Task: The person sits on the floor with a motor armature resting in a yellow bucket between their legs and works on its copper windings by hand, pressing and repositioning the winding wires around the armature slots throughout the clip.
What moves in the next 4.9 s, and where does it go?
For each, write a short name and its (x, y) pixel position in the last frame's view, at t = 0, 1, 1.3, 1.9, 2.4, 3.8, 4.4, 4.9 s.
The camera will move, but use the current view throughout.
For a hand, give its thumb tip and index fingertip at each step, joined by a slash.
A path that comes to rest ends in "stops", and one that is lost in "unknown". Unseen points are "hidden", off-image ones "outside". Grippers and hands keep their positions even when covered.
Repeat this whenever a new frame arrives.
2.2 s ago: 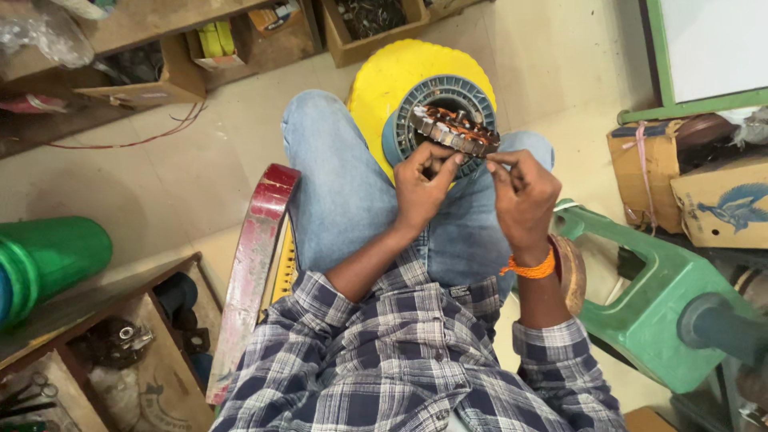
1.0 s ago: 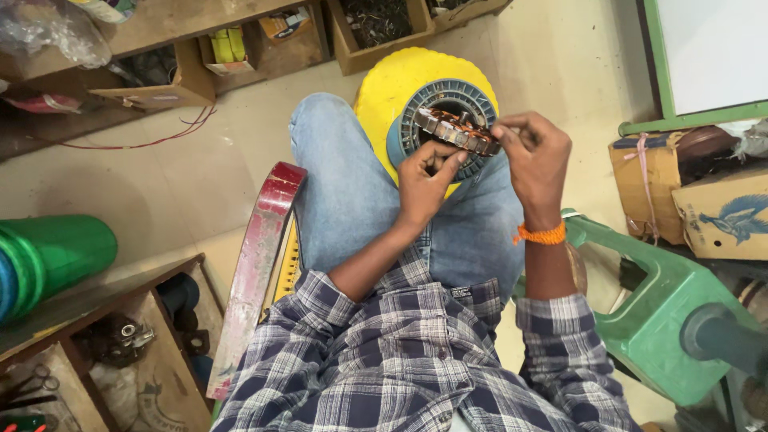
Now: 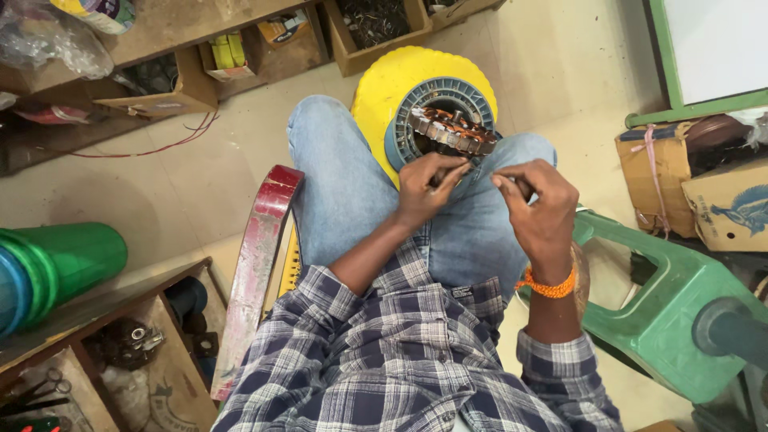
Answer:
thin copper winding wire: (491, 175) (462, 170) (464, 191) (471, 127) (478, 153) (464, 172) (477, 168) (491, 131)
left hand: (465, 167)/(460, 160) (458, 158)/(453, 157) (463, 178)/(473, 163) (451, 153)/(449, 156) (457, 155)/(456, 157) (459, 171)/(467, 154) (455, 161)/(452, 155) (457, 155)/(455, 159)
right hand: (497, 177)/(502, 173) (467, 174)/(471, 174) (465, 196)/(467, 196) (478, 129)/(485, 125) (486, 156)/(490, 152) (466, 172)/(472, 172) (483, 170)/(488, 166) (496, 131)/(498, 129)

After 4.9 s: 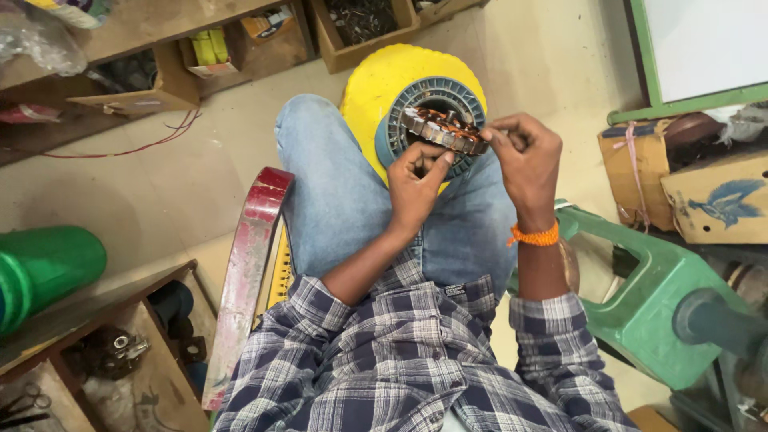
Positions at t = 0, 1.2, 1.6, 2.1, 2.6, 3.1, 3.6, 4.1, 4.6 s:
thin copper winding wire: (481, 131) (459, 122) (480, 138) (458, 178) (468, 164) (470, 121) (454, 169) (463, 156) (465, 122)
left hand: (448, 155)/(446, 158) (446, 157)/(439, 161) (448, 157)/(443, 160) (455, 172)/(456, 159) (447, 160)/(440, 160) (441, 152)/(434, 157) (443, 174)/(455, 157) (435, 157)/(431, 155) (435, 152)/(432, 155)
right hand: (486, 130)/(489, 129) (465, 124)/(473, 118) (484, 136)/(490, 132) (466, 181)/(469, 178) (476, 165)/(478, 159) (473, 122)/(476, 120) (456, 171)/(458, 166) (472, 161)/(477, 156) (471, 125)/(474, 121)

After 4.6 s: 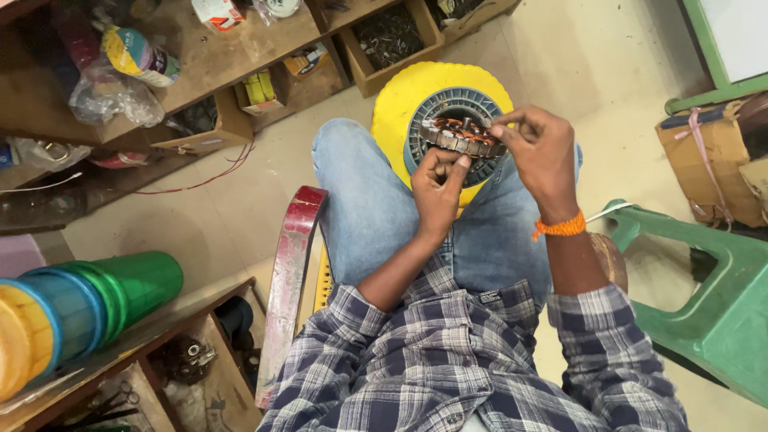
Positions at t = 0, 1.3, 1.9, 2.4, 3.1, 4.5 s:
thin copper winding wire: (491, 127) (470, 122) (489, 157) (480, 178) (469, 128) (491, 146)
left hand: (463, 159)/(461, 163) (465, 160)/(460, 163) (461, 162)/(457, 167) (476, 177)/(475, 166) (464, 161)/(460, 164) (462, 164)/(459, 166)
right hand: (496, 130)/(499, 125) (477, 122)/(478, 117) (496, 159)/(500, 153) (480, 178)/(485, 175) (477, 129)/(481, 122) (500, 148)/(502, 143)

